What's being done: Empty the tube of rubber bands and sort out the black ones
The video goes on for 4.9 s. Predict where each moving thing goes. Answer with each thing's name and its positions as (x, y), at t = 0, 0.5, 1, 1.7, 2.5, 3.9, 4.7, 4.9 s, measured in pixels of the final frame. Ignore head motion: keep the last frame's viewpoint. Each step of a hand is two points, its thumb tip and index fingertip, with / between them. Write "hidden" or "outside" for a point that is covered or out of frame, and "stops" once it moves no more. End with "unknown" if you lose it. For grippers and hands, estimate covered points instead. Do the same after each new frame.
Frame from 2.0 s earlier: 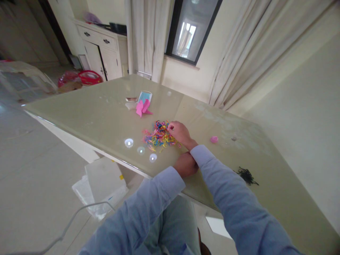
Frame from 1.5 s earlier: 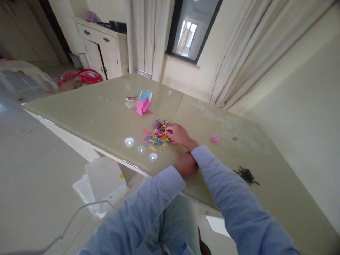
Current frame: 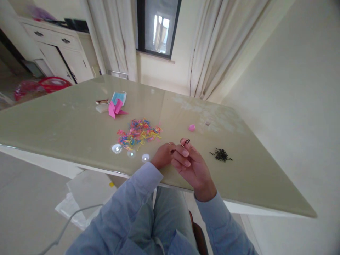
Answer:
black rubber band: (186, 142) (201, 150) hidden hidden hidden hidden hidden hidden
black rubber band: hidden hidden hidden hidden hidden hidden (161, 129) (176, 140)
right hand: (185, 143)/(183, 144) (202, 151)/(199, 155) (227, 154)/(225, 158) (230, 155)/(228, 155) (224, 158)/(221, 157) stops

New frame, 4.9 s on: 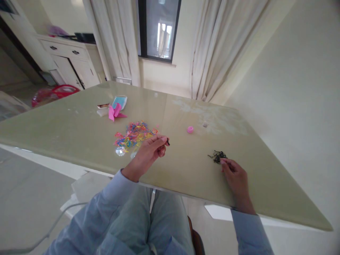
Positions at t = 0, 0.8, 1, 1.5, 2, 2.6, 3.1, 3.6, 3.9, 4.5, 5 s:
black rubber band: (168, 142) (191, 154) (194, 156) hidden hidden hidden hidden hidden hidden hidden hidden
left hand: (168, 138)/(167, 143) (191, 153)/(189, 154) (195, 154)/(192, 155) (215, 156)/(214, 157) (214, 154)/(214, 156) (170, 155)/(172, 156) (169, 156)/(172, 156) stops
right hand: (222, 161)/(220, 160) (222, 161)/(219, 160) (222, 160)/(219, 160) (229, 159)/(226, 158) (230, 159)/(227, 158) (228, 160)/(227, 159) (198, 151)/(198, 151) (141, 129)/(139, 130) (142, 131)/(142, 134) stops

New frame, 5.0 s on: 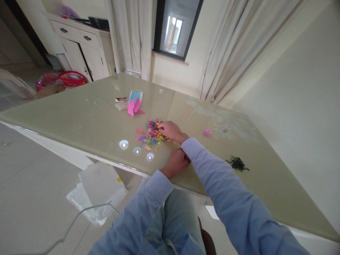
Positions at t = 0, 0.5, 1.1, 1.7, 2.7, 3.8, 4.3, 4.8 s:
right hand: (160, 130)/(159, 132) (161, 129)/(160, 132) (162, 126)/(161, 128) (160, 129)/(160, 132) (160, 127)/(160, 131) (165, 128)/(163, 130) (165, 127)/(164, 130) (168, 127)/(165, 128)

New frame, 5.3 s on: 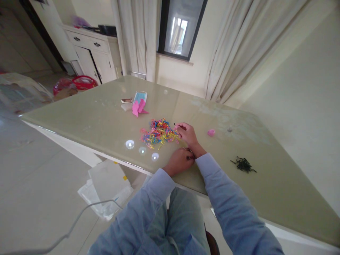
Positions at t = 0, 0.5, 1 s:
black rubber band: (175, 125) (206, 143) (255, 171)
right hand: (176, 126)/(174, 127) (210, 145)/(210, 143) (258, 175)/(258, 170)

